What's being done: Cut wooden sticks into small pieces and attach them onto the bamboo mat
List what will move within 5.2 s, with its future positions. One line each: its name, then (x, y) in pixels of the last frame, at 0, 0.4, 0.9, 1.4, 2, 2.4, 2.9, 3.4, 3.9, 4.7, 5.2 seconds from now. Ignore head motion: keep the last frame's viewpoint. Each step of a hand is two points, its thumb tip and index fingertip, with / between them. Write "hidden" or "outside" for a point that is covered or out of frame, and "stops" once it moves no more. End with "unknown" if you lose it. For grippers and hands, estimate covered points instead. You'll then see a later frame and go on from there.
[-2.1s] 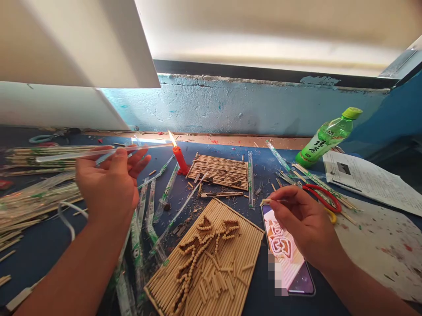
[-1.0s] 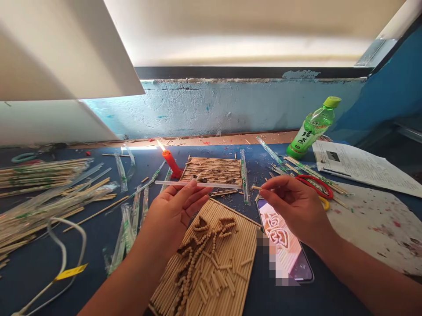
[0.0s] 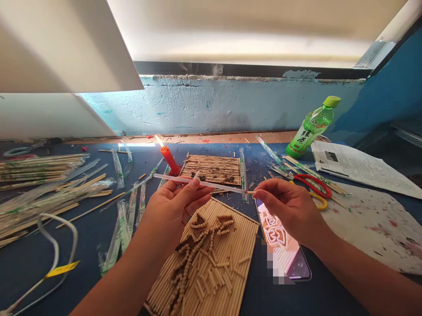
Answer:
translucent glue stick: (198, 183) (190, 179) (181, 176) (182, 176) (181, 177) (181, 177) (182, 176) (178, 172) (112, 150) (110, 156) (99, 162)
short wooden stick piece: (250, 192) (256, 187) (237, 224) (229, 228) (226, 230) (227, 230) (227, 229) (253, 197) hidden hidden (276, 181)
left hand: (200, 180)/(196, 182) (191, 177)/(187, 178) (187, 175)/(180, 176) (188, 175)/(181, 176) (188, 175)/(181, 176) (187, 174)/(182, 176) (187, 174)/(182, 177) (180, 172)/(179, 171) (107, 154)/(105, 153) (112, 158)/(110, 155) (107, 162)/(103, 160)
right hand: (255, 195)/(256, 196) (260, 186)/(258, 189) (244, 226)/(241, 230) (238, 232)/(233, 237) (235, 234)/(231, 236) (236, 234)/(232, 235) (235, 234)/(230, 234) (260, 195)/(259, 200) (260, 261)/(254, 270) (266, 269)/(256, 286) (286, 180)/(279, 182)

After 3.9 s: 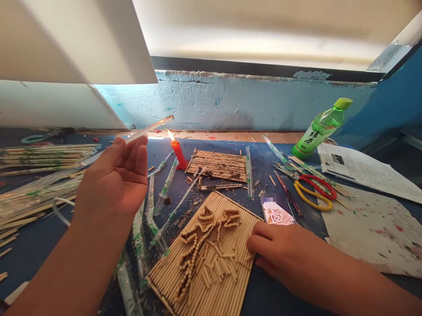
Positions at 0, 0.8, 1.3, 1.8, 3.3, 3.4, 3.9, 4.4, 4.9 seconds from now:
translucent glue stick: (130, 139) (127, 145) (117, 150) (121, 152) (123, 152) (123, 152) (124, 152) stops
short wooden stick piece: hidden hidden (286, 176) (273, 180) (268, 183) (268, 182) (267, 183) stops
left hand: (125, 143)/(124, 141) (129, 147)/(127, 144) (122, 151)/(120, 149) (128, 153)/(120, 150) (112, 140)/(119, 141) (112, 140)/(118, 141) unknown
right hand: (264, 254)/(258, 262) (270, 262)/(261, 276) (296, 176)/(289, 178) (282, 184)/(276, 183) (276, 187)/(271, 184) (276, 187)/(270, 184) (275, 188)/(268, 184) stops

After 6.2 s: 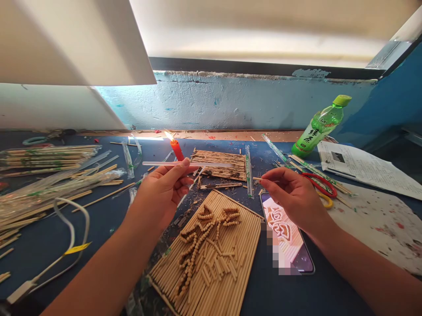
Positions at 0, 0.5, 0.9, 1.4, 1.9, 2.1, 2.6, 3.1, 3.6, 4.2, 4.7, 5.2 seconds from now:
translucent glue stick: (185, 164) (188, 165) (195, 167) (201, 172) (202, 171) (200, 170) (202, 171) (195, 168) (201, 171) (192, 168) (189, 167) (188, 166)
short wooden stick piece: (257, 179) (249, 187) (250, 186) (253, 179) (252, 181) (252, 182) (251, 183) (256, 177) (255, 179) (269, 174) (253, 205) (259, 193)
left hand: (190, 161)/(188, 166) (192, 164)/(190, 167) (197, 163)/(193, 169) (206, 169)/(200, 173) (206, 169)/(201, 173) (205, 169)/(200, 172) (207, 168)/(202, 174) (203, 167)/(199, 170) (206, 168)/(202, 173) (203, 166)/(198, 170) (198, 166)/(193, 171) (197, 165)/(194, 170)
right hand: (261, 182)/(262, 181) (253, 190)/(254, 190) (254, 191)/(256, 190) (255, 184)/(258, 184) (255, 185)/(258, 186) (254, 186)/(257, 187) (255, 184)/(257, 187) (264, 174)/(262, 187) (261, 179)/(263, 179) (283, 165)/(281, 174) (258, 202)/(258, 200) (264, 195)/(262, 192)

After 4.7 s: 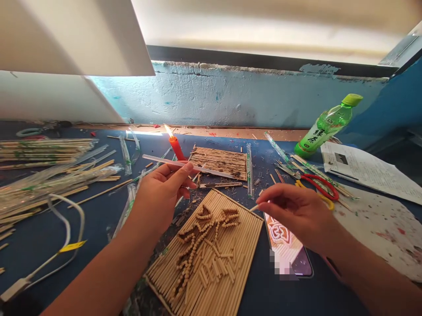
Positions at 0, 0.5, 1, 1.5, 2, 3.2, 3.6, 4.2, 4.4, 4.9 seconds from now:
short wooden stick piece: (255, 208) (261, 196) (262, 194) (243, 221) (235, 225) (230, 225) stops
right hand: (260, 205)/(259, 203) (266, 198)/(265, 195) (270, 195)/(269, 193) (253, 223)/(249, 225) (248, 226)/(243, 231) (242, 227)/(236, 228) (242, 228)/(234, 226) (241, 229)/(232, 229) (241, 228)/(232, 228) (245, 264)/(243, 269)

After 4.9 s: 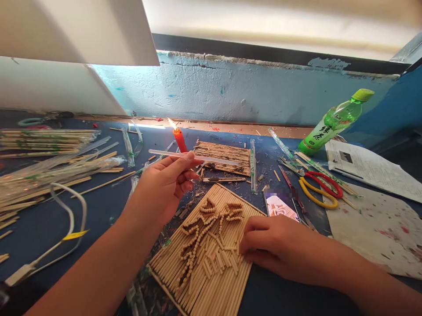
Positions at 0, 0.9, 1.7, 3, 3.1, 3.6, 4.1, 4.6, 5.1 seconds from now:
translucent glue stick: (193, 157) (184, 150) (131, 130) (123, 136) (123, 136) (126, 141) stops
short wooden stick piece: (238, 248) (289, 176) (259, 187) (250, 200) (250, 199) (251, 199) (255, 192) (252, 197) (253, 195)
left hand: (199, 155)/(197, 159) (185, 150)/(184, 153) (136, 133)/(133, 130) unknown
right hand: (249, 257)/(247, 262) (297, 178)/(296, 176) (270, 198)/(258, 192) (261, 211)/(250, 206) (261, 211)/(250, 206) (262, 209)/(251, 204) (265, 203)/(255, 197) (261, 208)/(251, 202) (262, 206)/(253, 201)

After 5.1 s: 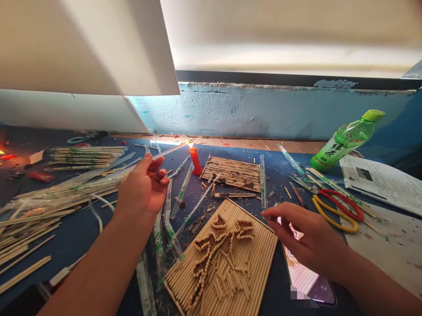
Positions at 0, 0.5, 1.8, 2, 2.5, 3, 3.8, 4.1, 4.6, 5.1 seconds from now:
translucent glue stick: (151, 160) (192, 172) (222, 188) (222, 188) (222, 188) (214, 182) (216, 183) (220, 187) (224, 189) (209, 180)
short wooden stick piece: (264, 213) (273, 202) (270, 202) (270, 202) (275, 207) (280, 206) (287, 192) (278, 199) (274, 199) (275, 192)
left hand: (154, 153)/(156, 156) (202, 165)/(198, 175) (231, 182)/(224, 193) (232, 184)/(225, 193) (232, 184)/(226, 193) (226, 180)/(222, 186) (227, 180)/(223, 186) (231, 185)/(227, 190) (235, 186)/(231, 194) (219, 176)/(216, 177)
right hand: (273, 225)/(264, 220) (277, 205)/(277, 204) (275, 205)/(276, 206) (275, 205)/(276, 208) (276, 202)/(274, 210) (283, 200)/(285, 215) (290, 194)/(293, 193) (282, 203)/(284, 201) (280, 203)/(281, 201) (281, 192)/(279, 192)

